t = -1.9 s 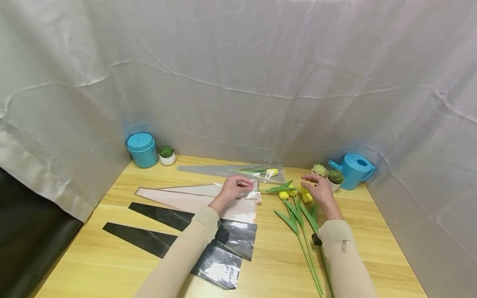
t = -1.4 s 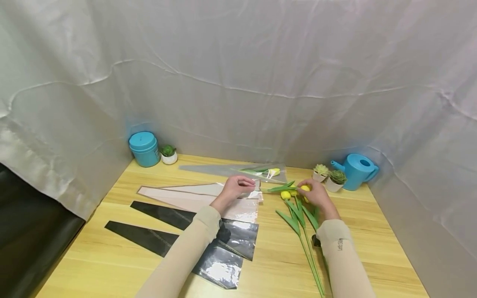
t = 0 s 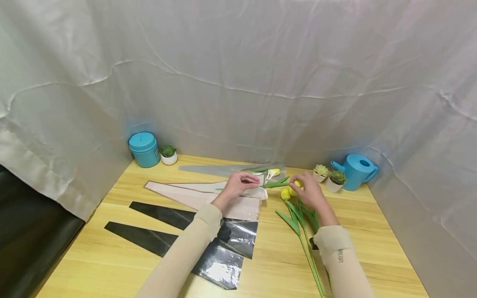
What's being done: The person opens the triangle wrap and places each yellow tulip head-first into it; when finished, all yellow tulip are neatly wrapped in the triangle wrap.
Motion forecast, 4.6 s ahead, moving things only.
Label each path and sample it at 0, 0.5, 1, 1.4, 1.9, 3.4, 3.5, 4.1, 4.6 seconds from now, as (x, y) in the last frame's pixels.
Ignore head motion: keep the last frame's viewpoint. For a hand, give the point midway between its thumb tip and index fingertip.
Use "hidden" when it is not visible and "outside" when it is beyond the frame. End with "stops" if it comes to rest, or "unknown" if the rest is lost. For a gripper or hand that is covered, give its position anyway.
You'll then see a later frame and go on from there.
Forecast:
yellow tulip with green stem: (265, 186) (256, 186) (250, 187) (249, 187) (248, 187) (233, 188) stops
right hand: (292, 185) (283, 185) (277, 183) (284, 179) (283, 181) (272, 186) stops

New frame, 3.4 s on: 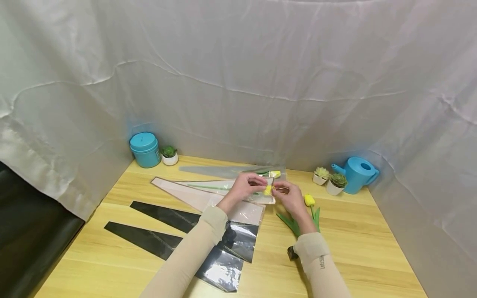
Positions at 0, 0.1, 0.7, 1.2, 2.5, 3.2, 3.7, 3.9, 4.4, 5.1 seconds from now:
left hand: (268, 185) (267, 185) (259, 187) (260, 185) (263, 178) (258, 183) (257, 182) (255, 183) (247, 200) (249, 211)
right hand: (273, 188) (274, 187) (275, 187) (272, 187) (277, 184) (278, 189) (279, 188) (283, 187) (306, 192) (327, 225)

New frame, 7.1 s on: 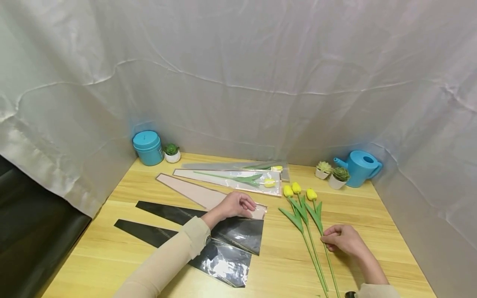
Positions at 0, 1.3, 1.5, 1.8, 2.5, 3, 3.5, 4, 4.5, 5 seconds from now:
yellow tulip with green stem: (320, 227) (320, 227) (320, 227) (320, 227) (321, 226) (322, 224) (327, 218) (332, 204) (332, 196) (335, 187)
left hand: (255, 212) (257, 206) (257, 207) (259, 208) (259, 207) (258, 199) (258, 194) stops
right hand: (324, 239) (324, 238) (324, 238) (324, 238) (324, 238) (327, 234) (328, 227) (330, 213) (325, 202) (322, 191)

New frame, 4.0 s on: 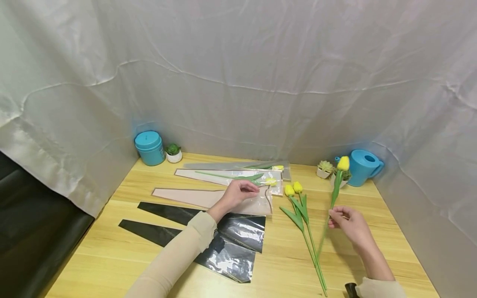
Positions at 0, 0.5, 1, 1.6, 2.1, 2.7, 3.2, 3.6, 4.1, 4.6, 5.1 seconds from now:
yellow tulip with green stem: (333, 203) (334, 195) (336, 186) (309, 191) (293, 193) (287, 192) (285, 193) (282, 199) (280, 202) stops
right hand: (331, 212) (326, 201) (323, 190) (298, 194) (281, 197) (278, 196) (275, 197) (274, 199) (307, 187) (308, 194) (306, 199)

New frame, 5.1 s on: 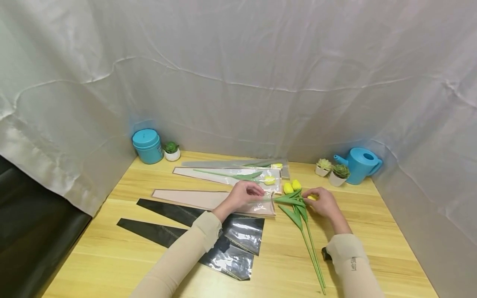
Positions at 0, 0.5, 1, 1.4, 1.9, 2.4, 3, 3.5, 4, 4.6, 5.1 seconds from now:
yellow tulip with green stem: (279, 200) (279, 200) (280, 198) (275, 198) (267, 200) (260, 200) (258, 198) (254, 197) (253, 197) (246, 197) (244, 197)
right hand: (305, 198) (305, 200) (307, 197) (302, 196) (294, 197) (286, 199) (285, 197) (280, 197) (286, 193) (281, 196) (280, 196)

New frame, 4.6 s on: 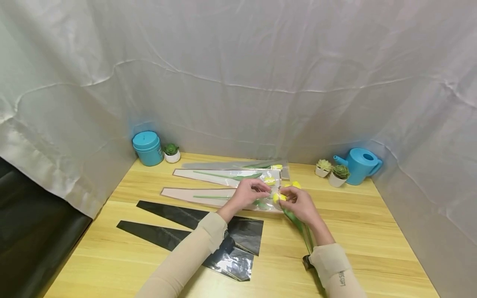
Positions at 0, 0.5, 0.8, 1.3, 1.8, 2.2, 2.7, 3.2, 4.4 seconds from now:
yellow tulip with green stem: (246, 199) (244, 198) (243, 198) (241, 197) (239, 197) (236, 196) stops
left hand: (272, 192) (273, 194) (271, 196) (271, 194) (271, 193) (269, 192) (268, 193) (264, 192) (245, 213)
right hand: (281, 197) (280, 197) (280, 197) (279, 198) (275, 197) (274, 195) (281, 191) (279, 194) (315, 210)

